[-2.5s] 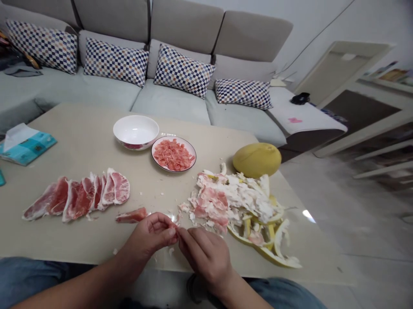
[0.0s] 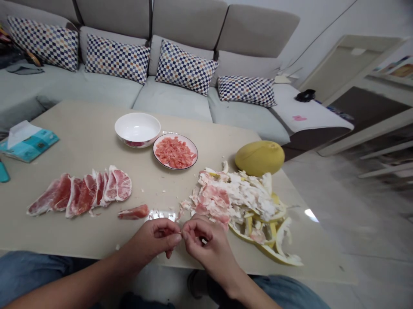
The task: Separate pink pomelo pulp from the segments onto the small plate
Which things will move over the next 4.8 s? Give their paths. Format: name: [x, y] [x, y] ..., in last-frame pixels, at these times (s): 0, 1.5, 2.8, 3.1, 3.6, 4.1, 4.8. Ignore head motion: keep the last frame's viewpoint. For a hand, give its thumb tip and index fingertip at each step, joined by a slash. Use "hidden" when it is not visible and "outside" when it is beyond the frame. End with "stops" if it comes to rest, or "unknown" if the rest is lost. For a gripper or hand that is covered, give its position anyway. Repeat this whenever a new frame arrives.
small bit of pink pomelo pulp: hidden hidden [168, 223] [168, 220] [171, 220] [172, 223] [166, 189]
left hand: [185, 237]/[182, 239] [183, 235]/[182, 243] [157, 199]/[181, 207] [153, 195]/[179, 203] [158, 200]/[183, 204] [158, 203]/[182, 206] [166, 179]/[175, 177]
right hand: [185, 232]/[184, 240] [183, 233]/[179, 235] [211, 206]/[207, 204] [202, 214]/[197, 212] [171, 244]/[169, 248] [171, 246]/[166, 246] [214, 214]/[218, 221]

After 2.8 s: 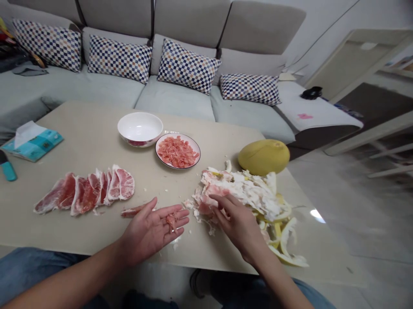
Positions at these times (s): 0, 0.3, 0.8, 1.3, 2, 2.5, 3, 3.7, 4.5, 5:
small bit of pink pomelo pulp: [171, 221] [171, 218] [174, 219] [174, 221] [168, 188] hidden hidden [173, 219] [182, 231] [183, 230]
left hand: [159, 198]/[183, 206] [155, 194]/[182, 203] [160, 199]/[186, 203] [161, 202]/[185, 205] [168, 178]/[178, 176] [189, 139]/[192, 137] [205, 227]/[214, 218] [180, 228]/[174, 215] [185, 240]/[180, 228] [182, 232]/[177, 228]
right hand: [214, 206]/[209, 203] [205, 214]/[199, 212] [174, 243]/[171, 246] [174, 245]/[169, 244] [216, 213]/[221, 220] [218, 214]/[209, 209] [214, 226]/[194, 205] [185, 223]/[177, 211] [192, 237]/[185, 240] [192, 235]/[185, 235]

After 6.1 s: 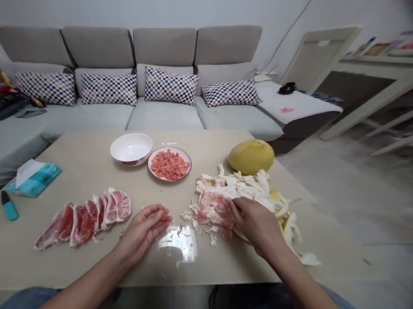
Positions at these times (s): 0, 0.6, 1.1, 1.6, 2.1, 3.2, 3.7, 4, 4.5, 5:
peeled pink pomelo segment piece: [134, 231] [134, 231] [134, 231] [134, 231] [141, 226] [164, 247] [163, 238] [164, 241] [164, 247] [164, 244]
left hand: [163, 210]/[163, 207] [173, 160]/[173, 158] [181, 155]/[180, 150] [170, 172]/[177, 175] [140, 239]/[150, 227] [173, 253]/[173, 245] [165, 242]/[167, 234] [168, 245]/[167, 237] [170, 251]/[172, 245] [168, 249]/[170, 243]
right hand: [231, 203]/[230, 205] [233, 202]/[231, 211] [226, 207]/[227, 216] [226, 212]/[225, 218] [211, 214]/[205, 215] [173, 250]/[172, 243] [209, 212]/[206, 202] [198, 223]/[189, 219] [173, 248]/[169, 243] [175, 244]/[171, 239]

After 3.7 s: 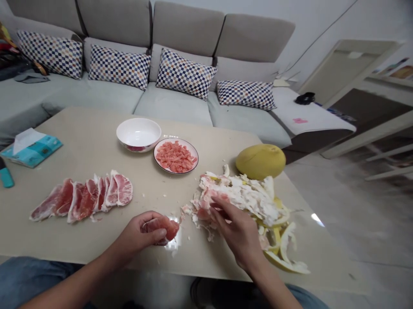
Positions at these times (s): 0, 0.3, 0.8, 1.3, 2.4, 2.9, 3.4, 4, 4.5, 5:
peeled pink pomelo segment piece: [163, 227] [164, 230] [164, 236] [164, 233] [145, 205] [153, 214] [160, 223] [161, 222] [161, 223] [162, 227]
left hand: [169, 232]/[169, 225] [171, 236]/[170, 227] [174, 242]/[174, 235] [172, 240]/[172, 233] [151, 207]/[153, 202] [158, 220]/[157, 214] [165, 230]/[162, 224] [165, 230]/[161, 211] [164, 231]/[166, 216] [167, 234]/[169, 221]
right hand: [214, 209]/[212, 199] [204, 218]/[195, 213] [177, 239]/[172, 233] [180, 235]/[174, 230] [174, 163]/[174, 164] [172, 212]/[169, 207] [174, 220]/[169, 226] [172, 219]/[171, 224] [172, 222]/[168, 222] [176, 224]/[175, 232]

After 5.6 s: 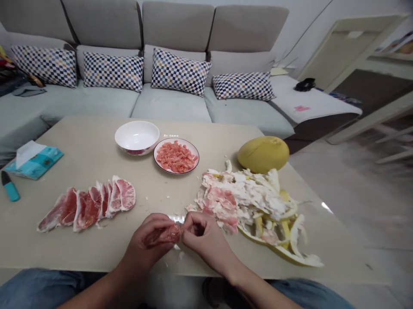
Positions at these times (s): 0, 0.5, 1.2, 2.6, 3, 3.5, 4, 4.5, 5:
left hand: [173, 243]/[174, 228] [164, 236]/[170, 221] [165, 233]/[168, 219] [169, 241]/[171, 229] [164, 242]/[166, 240] [165, 243]/[173, 232] [174, 246]/[171, 231] [177, 252]/[172, 238] [176, 250]/[172, 236]
right hand: [182, 234]/[185, 237] [184, 233]/[183, 233] [176, 226]/[177, 234] [180, 227]/[181, 236] [185, 231]/[186, 240] [210, 208]/[204, 214] [188, 237]/[185, 215] [176, 248]/[176, 250] [174, 241]/[174, 242]

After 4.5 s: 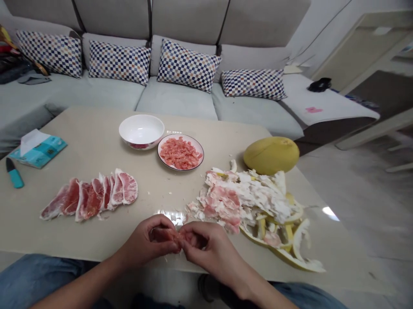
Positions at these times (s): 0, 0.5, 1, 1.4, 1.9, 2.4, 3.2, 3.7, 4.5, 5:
peeled pink pomelo segment piece: [172, 237] [171, 235] [173, 238] [170, 235] [175, 239] [165, 225] [157, 213] [160, 217] [172, 240] [175, 245]
left hand: [179, 249]/[174, 234] [177, 247]/[174, 232] [179, 250]/[175, 238] [176, 245]/[172, 233] [176, 252]/[179, 240] [172, 227]/[167, 222] [160, 212]/[158, 211] [163, 216]/[160, 212] [175, 249]/[173, 240] [178, 259]/[177, 246]
right hand: [178, 244]/[177, 246] [176, 237]/[176, 238] [180, 228]/[182, 238] [187, 214]/[184, 225] [178, 228]/[183, 236] [191, 189]/[195, 201] [193, 150]/[184, 144] [194, 155]/[183, 149] [174, 241]/[175, 234] [185, 244]/[175, 239]

